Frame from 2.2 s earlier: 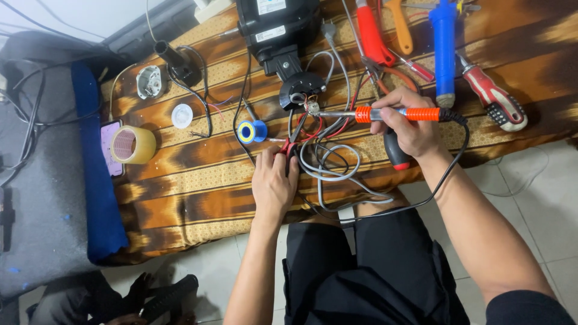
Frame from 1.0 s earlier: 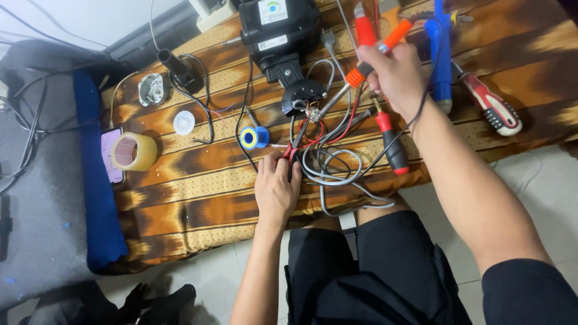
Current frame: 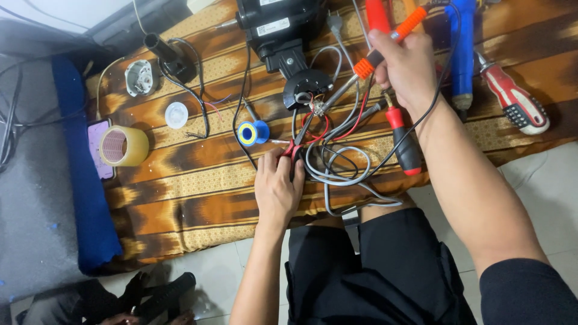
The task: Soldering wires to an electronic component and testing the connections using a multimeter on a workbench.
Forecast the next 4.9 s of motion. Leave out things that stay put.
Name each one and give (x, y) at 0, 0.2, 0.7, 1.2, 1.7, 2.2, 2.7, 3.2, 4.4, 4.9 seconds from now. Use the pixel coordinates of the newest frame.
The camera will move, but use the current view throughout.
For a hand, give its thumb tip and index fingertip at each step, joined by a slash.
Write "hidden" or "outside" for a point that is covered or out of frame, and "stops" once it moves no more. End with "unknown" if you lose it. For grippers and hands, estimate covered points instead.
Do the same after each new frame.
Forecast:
orange soldering iron: (375, 58) (375, 58) (376, 60) (376, 60) (375, 65) (376, 63) (378, 63) (377, 67) (381, 62) (393, 59)
right hand: (371, 33)/(376, 53) (372, 34)/(378, 54) (373, 35)/(379, 56) (374, 36)/(380, 57) (373, 36)/(379, 56) (375, 38)/(377, 59) (375, 38)/(377, 59) (375, 38)/(378, 60) (387, 47)/(385, 59) (397, 36)/(396, 52)

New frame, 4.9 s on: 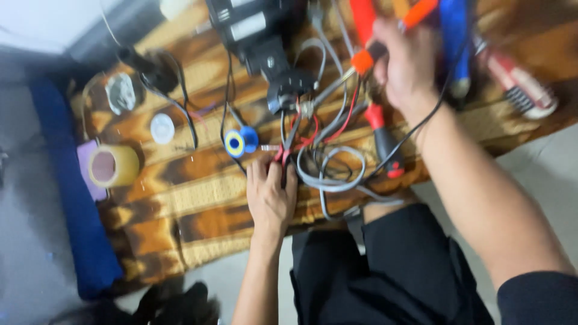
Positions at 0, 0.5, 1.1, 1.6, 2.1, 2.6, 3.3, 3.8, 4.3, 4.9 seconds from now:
orange soldering iron: (377, 51) (427, 28) (413, 31) (421, 26) (429, 21) (437, 16) (326, 125) (113, 132) (137, 123) (137, 125)
red needle-nose pliers: (284, 153) (286, 154) (284, 154) (284, 155) (285, 154) (284, 157) (271, 123) stops
left hand: (289, 166)/(280, 174) (292, 168)/(282, 174) (289, 163)/(280, 171) (289, 163)/(279, 172) (289, 164)/(280, 171) (285, 168)/(277, 169) (270, 175)/(283, 156) (122, 137)/(135, 147) (146, 128)/(139, 138) (266, 142)/(260, 131)
right hand: (378, 25)/(379, 43) outside/(422, 20) (456, 7)/(440, 34) unknown

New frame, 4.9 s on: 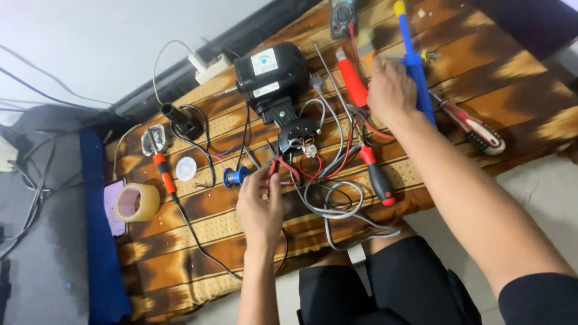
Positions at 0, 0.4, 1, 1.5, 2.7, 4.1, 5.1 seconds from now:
paintbrush with orange handle: (368, 54) (386, 65) (354, 121) (375, 75) (376, 81) stops
red utility knife: (352, 79) (352, 79) (352, 79) (352, 80) (331, 162) (362, 141) (376, 132)
left hand: (275, 174)/(270, 166) (289, 167)/(288, 160) (302, 161)/(301, 154) (312, 161)/(301, 156) (308, 163)/(301, 159) stops
right hand: (378, 80)/(378, 60) (397, 95)/(399, 84) (373, 139)/(374, 128) (358, 102)/(351, 89) (332, 169)/(338, 164) (362, 153)/(358, 135) (320, 147)/(321, 147)

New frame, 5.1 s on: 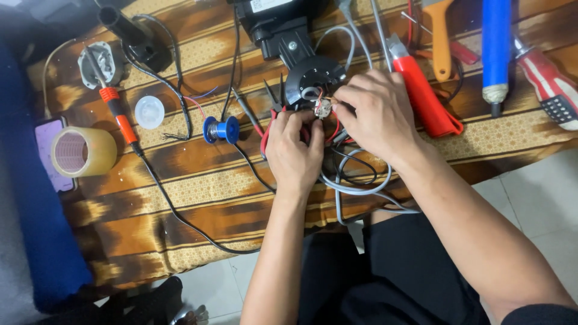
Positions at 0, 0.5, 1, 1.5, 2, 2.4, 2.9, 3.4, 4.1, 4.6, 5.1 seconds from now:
left hand: (318, 122)/(313, 117) (314, 114)/(312, 109) (318, 114)/(317, 108) (322, 109)/(320, 106) (320, 111)/(317, 108) (322, 109)/(320, 105) (322, 111)/(320, 111) (319, 113)/(320, 110) (321, 113)/(322, 106) (316, 109)/(313, 100) (316, 110)/(314, 100)
right hand: (336, 103)/(338, 104) (335, 104)/(339, 107) (335, 98)/(339, 94) (325, 104)/(330, 106) (326, 103)/(334, 110) (323, 104)/(329, 108) (328, 101)/(330, 104) (329, 100)/(331, 101) (332, 96)/(333, 96) (331, 98)/(333, 97) (327, 102)/(330, 100)

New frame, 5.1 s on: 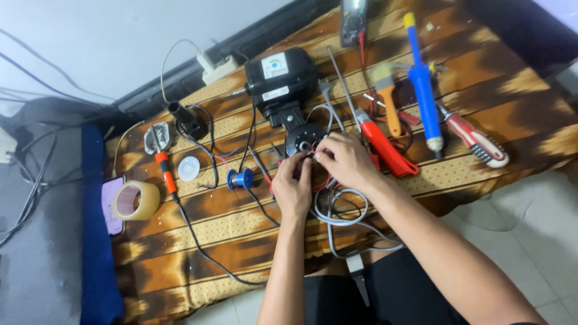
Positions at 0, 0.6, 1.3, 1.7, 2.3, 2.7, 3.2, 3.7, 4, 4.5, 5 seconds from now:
left hand: (308, 159)/(306, 153) (307, 156)/(305, 154) (302, 160)/(303, 156) (311, 161)/(309, 158) (315, 162)/(313, 160) (314, 162)/(313, 160) (315, 160)/(312, 159) (306, 161)/(305, 161) (309, 159)/(307, 161) (306, 162)/(306, 161) (264, 170)/(274, 174)

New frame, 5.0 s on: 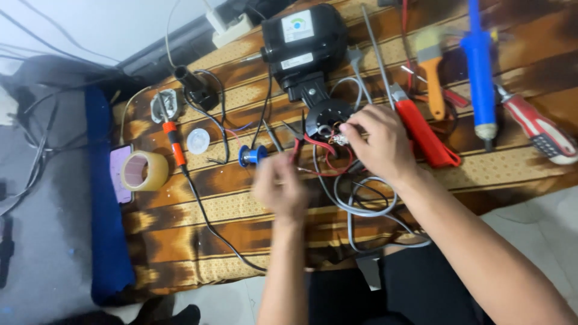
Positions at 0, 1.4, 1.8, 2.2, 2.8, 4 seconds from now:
orange soldering iron: (172, 137) (339, 179) (384, 165) (406, 129) (411, 147) (558, 112)
left hand: (281, 151)/(292, 156) (338, 206)/(337, 202) (362, 201)/(359, 196) (321, 153)/(319, 150) (330, 148)/(328, 147) (392, 96)/(390, 87)
right hand: (344, 124)/(348, 129) (349, 207)/(328, 195) (370, 194)/(375, 175) (384, 164)/(396, 129) (405, 169)/(407, 144) (509, 130)/(520, 109)

